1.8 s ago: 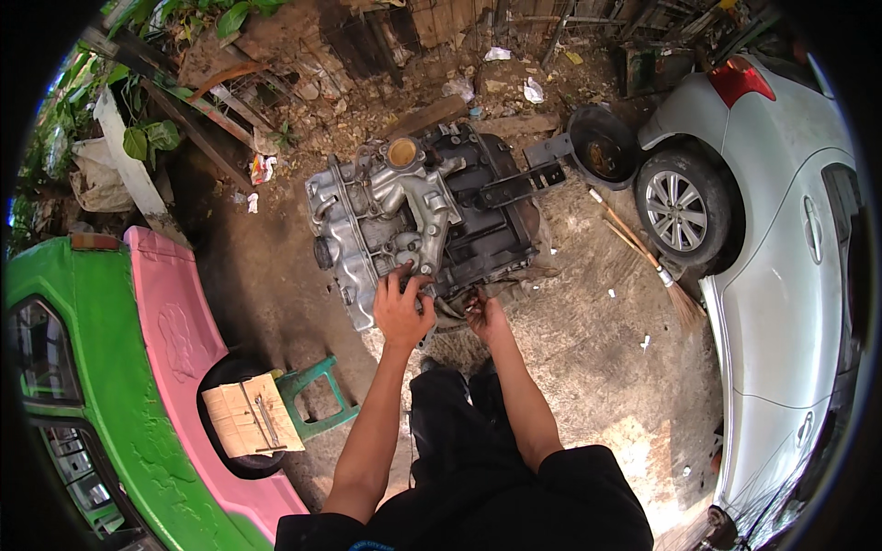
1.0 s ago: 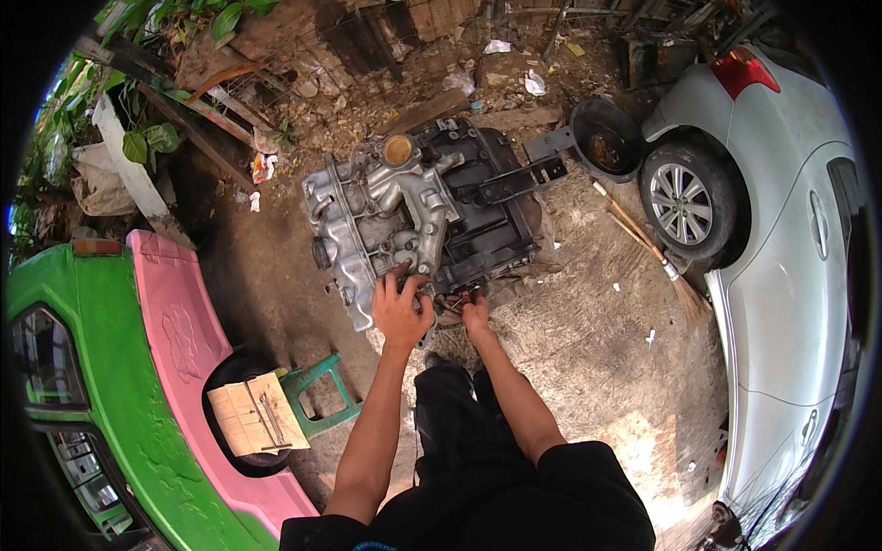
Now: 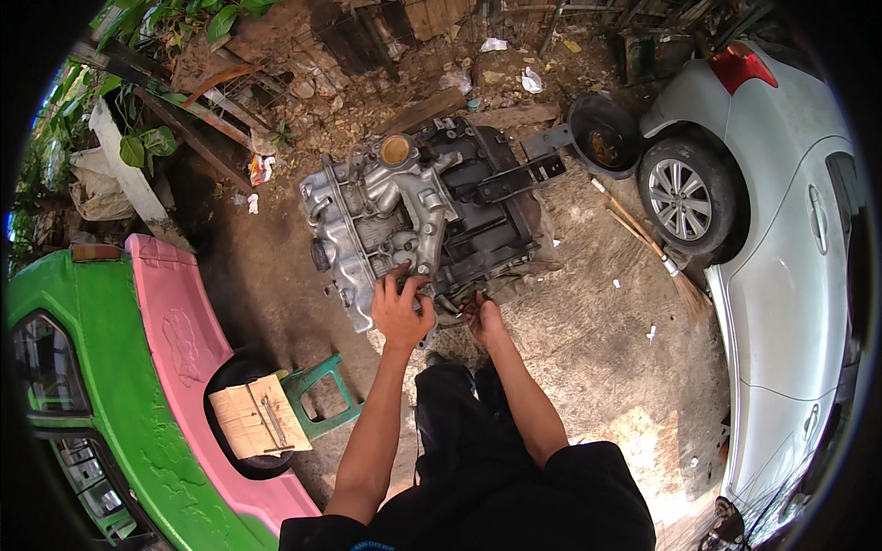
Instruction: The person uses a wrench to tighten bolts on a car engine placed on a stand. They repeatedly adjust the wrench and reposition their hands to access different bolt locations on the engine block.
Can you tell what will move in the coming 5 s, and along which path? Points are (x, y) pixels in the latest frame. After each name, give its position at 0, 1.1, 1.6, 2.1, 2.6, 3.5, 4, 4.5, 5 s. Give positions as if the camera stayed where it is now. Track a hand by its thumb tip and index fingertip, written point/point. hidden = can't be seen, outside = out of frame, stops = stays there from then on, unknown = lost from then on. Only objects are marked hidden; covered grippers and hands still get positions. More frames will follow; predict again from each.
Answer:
small metal wrench: (475, 302) (456, 302) (453, 305) (456, 308) (455, 306) (476, 300) (482, 311) (467, 309) (464, 304)
left hand: (417, 294)/(424, 279) (418, 295)/(424, 280) (419, 295)/(425, 279) (420, 294)/(425, 279) (420, 294)/(426, 279) (428, 293)/(432, 277) (405, 302)/(410, 286) (393, 296)/(401, 282) (394, 296)/(402, 282)
right hand: (478, 290)/(469, 294) (457, 302)/(468, 296) (456, 295)/(466, 296) (458, 296)/(464, 299) (457, 292)/(459, 293) (483, 288)/(483, 286) (489, 298)/(478, 298) (473, 292)/(468, 286) (476, 290)/(474, 287)

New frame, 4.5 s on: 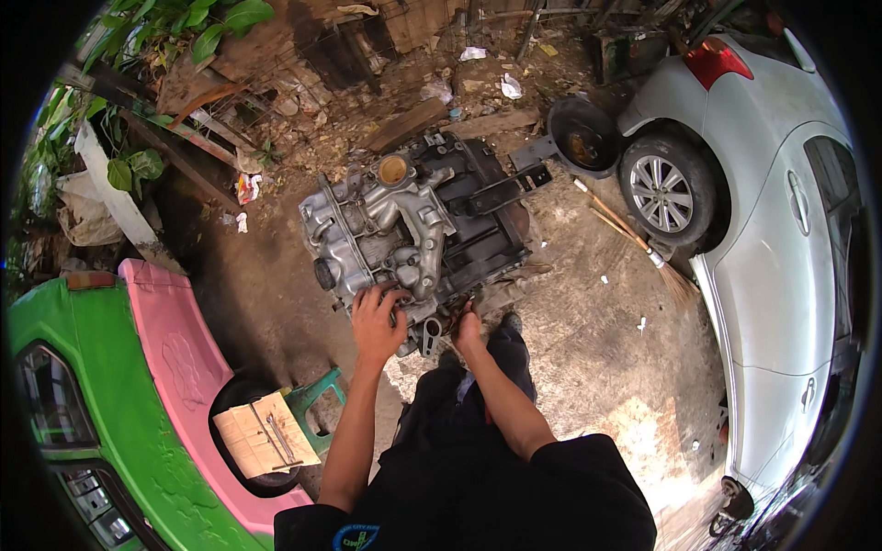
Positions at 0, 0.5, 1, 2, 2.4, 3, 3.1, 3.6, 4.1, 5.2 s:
small metal wrench: (463, 315) (460, 311) (466, 310) (482, 304) (476, 305) (468, 308) (467, 307) (466, 304) (484, 302) (467, 303)

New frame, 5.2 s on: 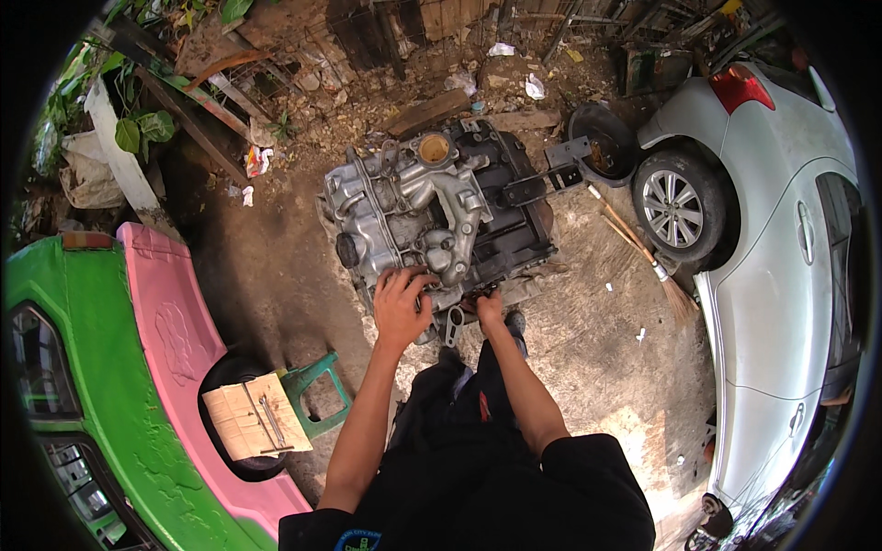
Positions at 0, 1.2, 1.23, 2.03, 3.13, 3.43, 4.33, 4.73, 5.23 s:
right hand: (476, 299)/(481, 284) (491, 291)/(485, 290) (491, 291)/(484, 290) (479, 289)/(480, 287) (495, 283)/(491, 284) (488, 289)/(482, 292) (469, 294)/(474, 292) stops

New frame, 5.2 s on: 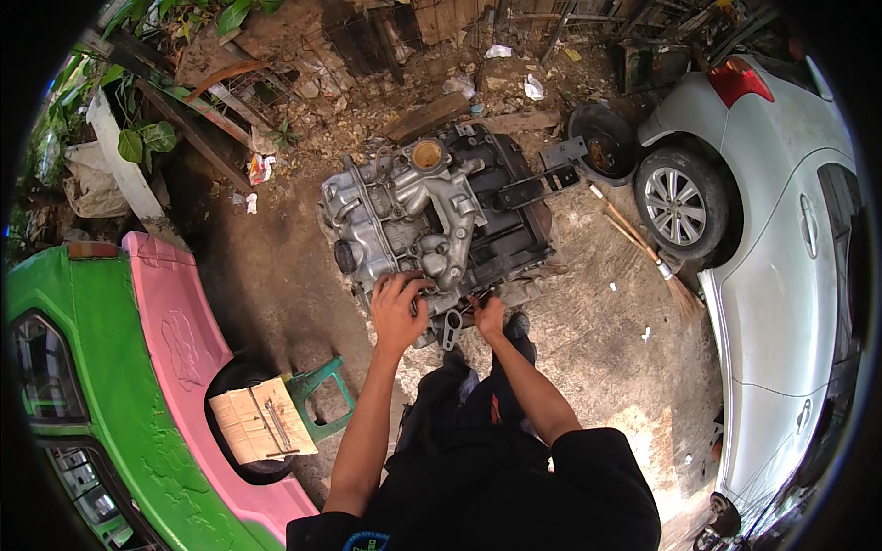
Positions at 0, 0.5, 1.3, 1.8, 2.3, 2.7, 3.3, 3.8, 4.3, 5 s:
small metal wrench: (475, 302) (475, 305) (483, 309) (478, 303) (478, 301) (477, 300) (494, 299) (488, 305) (475, 304) (477, 302)
right hand: (468, 296)/(477, 304) (479, 292)/(481, 299) (478, 295)/(475, 295) (470, 296)/(475, 298) (471, 298)/(482, 306) (472, 297)/(477, 302) (494, 290)/(491, 286) (492, 294)/(484, 294) (479, 297)/(473, 295) (478, 300)/(482, 294)

